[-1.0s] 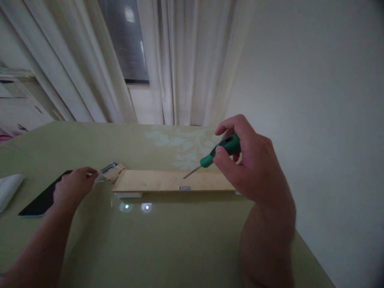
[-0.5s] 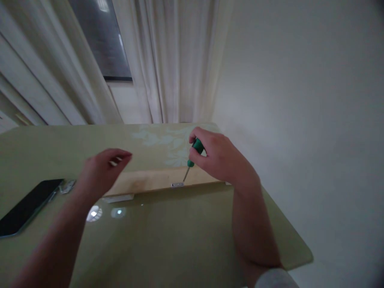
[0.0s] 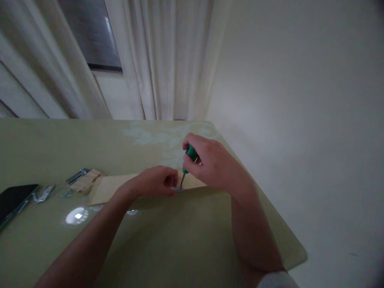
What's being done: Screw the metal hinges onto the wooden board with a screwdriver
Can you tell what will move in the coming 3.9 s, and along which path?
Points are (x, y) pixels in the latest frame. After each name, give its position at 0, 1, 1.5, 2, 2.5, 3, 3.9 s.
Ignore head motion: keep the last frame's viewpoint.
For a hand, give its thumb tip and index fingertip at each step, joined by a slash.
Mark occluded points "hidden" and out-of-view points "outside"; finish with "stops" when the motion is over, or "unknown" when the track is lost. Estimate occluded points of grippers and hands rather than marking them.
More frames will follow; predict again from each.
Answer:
green-handled screwdriver: (187, 166) (185, 172) (186, 172) (172, 163) (183, 166) (185, 164) (188, 160)
left hand: (172, 192)/(172, 188) (173, 192)/(171, 187) (169, 193)/(171, 188) (170, 191)/(171, 187) (185, 175)/(186, 178) (187, 179)/(188, 182) (187, 180)/(187, 183)
right hand: (187, 157)/(185, 154) (178, 156)/(178, 158) (174, 156)/(183, 154) (164, 162)/(178, 163) (179, 158)/(182, 154) (178, 154)/(180, 151) (178, 159)/(183, 155)

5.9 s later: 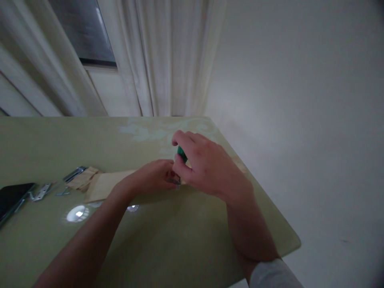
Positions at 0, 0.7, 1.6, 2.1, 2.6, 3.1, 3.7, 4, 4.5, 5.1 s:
right hand: (173, 154)/(174, 147) (172, 150)/(175, 143) (175, 151)/(174, 139) (171, 154)/(173, 140) (169, 154)/(173, 140) (172, 147)/(174, 140) (171, 147)/(175, 138) (172, 150)/(174, 139) (173, 150)/(176, 135) (173, 149)/(177, 134)

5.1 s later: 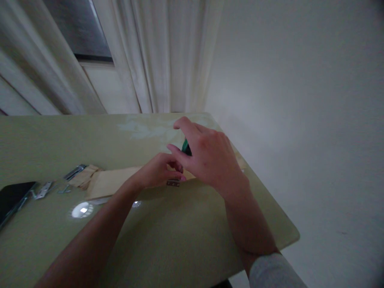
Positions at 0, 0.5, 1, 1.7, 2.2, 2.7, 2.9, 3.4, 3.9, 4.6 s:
green-handled screwdriver: (187, 150) (189, 146) (195, 147) (189, 131) (208, 151) (214, 147) (213, 149) (208, 152) (172, 183) (232, 156)
long wooden board: (187, 176) (187, 176) (187, 176) (187, 176) (187, 176) (187, 176) (187, 176) (187, 176) (187, 176) (165, 177)
small metal hinge: (173, 183) (173, 183) (173, 183) (173, 183) (173, 183) (175, 182) (179, 184) (57, 167) (57, 184) hidden
small metal screw: hidden (179, 174) (179, 166) hidden hidden hidden hidden hidden hidden hidden
left hand: (183, 176)/(182, 173) (180, 178)/(182, 180) (176, 165)/(181, 168) (57, 172)/(55, 172) (60, 184)/(56, 186) (167, 186)/(173, 178) (173, 187)/(182, 183) (54, 169)/(50, 169) (54, 184)/(53, 185) (118, 182)/(118, 164)
right hand: (172, 146)/(175, 130) (178, 140)/(177, 128) (184, 134)/(186, 119) (185, 127)/(210, 121) (217, 147)/(221, 155) (216, 151)/(219, 153) (216, 152)/(219, 153) (208, 159)/(211, 157) (173, 193)/(178, 185) (222, 150)/(218, 161)

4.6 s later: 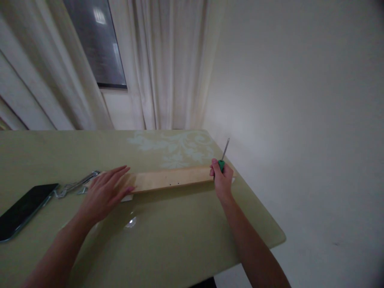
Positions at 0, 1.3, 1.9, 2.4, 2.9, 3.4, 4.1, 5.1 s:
green-handled screwdriver: (221, 163) (197, 163) (174, 149) (201, 177) (199, 177) (202, 178) (203, 178) (206, 182)
long wooden board: (168, 178) (146, 186) (123, 172) (114, 176) stops
left hand: (128, 185)/(128, 170) (89, 222)/(100, 192) (75, 212)/(81, 181) (190, 184)/(184, 160) (193, 193)/(190, 170) (190, 190)/(191, 172) (191, 186)/(191, 181) (191, 187)/(194, 180)
right hand: (214, 158)/(211, 168) (194, 167)/(192, 161) (168, 152)/(167, 147) (189, 171)/(186, 179) (188, 174)/(188, 182) (193, 172)/(190, 172) (194, 171)/(186, 173) (193, 175)/(182, 176)

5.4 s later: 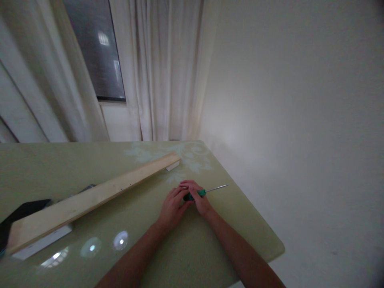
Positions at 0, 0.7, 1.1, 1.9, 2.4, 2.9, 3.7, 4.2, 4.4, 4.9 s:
green-handled screwdriver: (203, 192) (204, 194) (203, 194) (202, 194) (202, 195) (196, 192) (177, 158) (177, 160) (185, 165) (209, 175)
long wooden board: (110, 190) (110, 190) (110, 190) (110, 190) (110, 190) (110, 190) (121, 185) (123, 187) (133, 195) (157, 195)
left hand: (191, 199)/(193, 191) (191, 200)/(191, 192) (190, 200)/(190, 193) (188, 200)/(189, 193) (189, 199)/(189, 194) (145, 184)/(148, 185) (59, 238)/(71, 200) (55, 242)/(69, 203) (58, 255)/(77, 212) (91, 241)/(109, 199)
right hand: (190, 186)/(180, 187) (195, 186)/(181, 186) (195, 188)/(181, 186) (194, 189)/(180, 187) (193, 189)/(181, 187) (185, 188)/(181, 186) (180, 168)/(167, 154) (174, 164)/(172, 160) (182, 171)/(182, 166) (212, 190)/(204, 175)

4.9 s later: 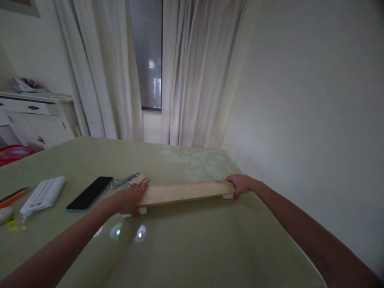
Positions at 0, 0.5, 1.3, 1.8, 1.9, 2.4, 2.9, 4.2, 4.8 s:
green-handled screwdriver: (232, 185) (240, 187) (250, 191) (251, 193) (250, 193) (251, 194) (249, 187) (216, 168) (219, 168)
long wooden board: (184, 192) (192, 191) (199, 189) (197, 190) (197, 189) (197, 190) (201, 190) stops
left hand: (135, 214)/(147, 187) (144, 209)/(154, 188) (148, 200)/(159, 180) (142, 179)/(139, 179) (143, 180)/(139, 180) (131, 180)/(131, 180) (123, 185)/(121, 184) (199, 188)/(199, 190) (199, 193)/(200, 196)
right hand: (235, 200)/(226, 184) (242, 202)/(233, 185) (251, 207)/(242, 190) (251, 209)/(242, 191) (251, 208)/(242, 190) (251, 209)/(241, 187) (237, 181)/(233, 185) (204, 168)/(205, 167) (206, 166)/(207, 167)

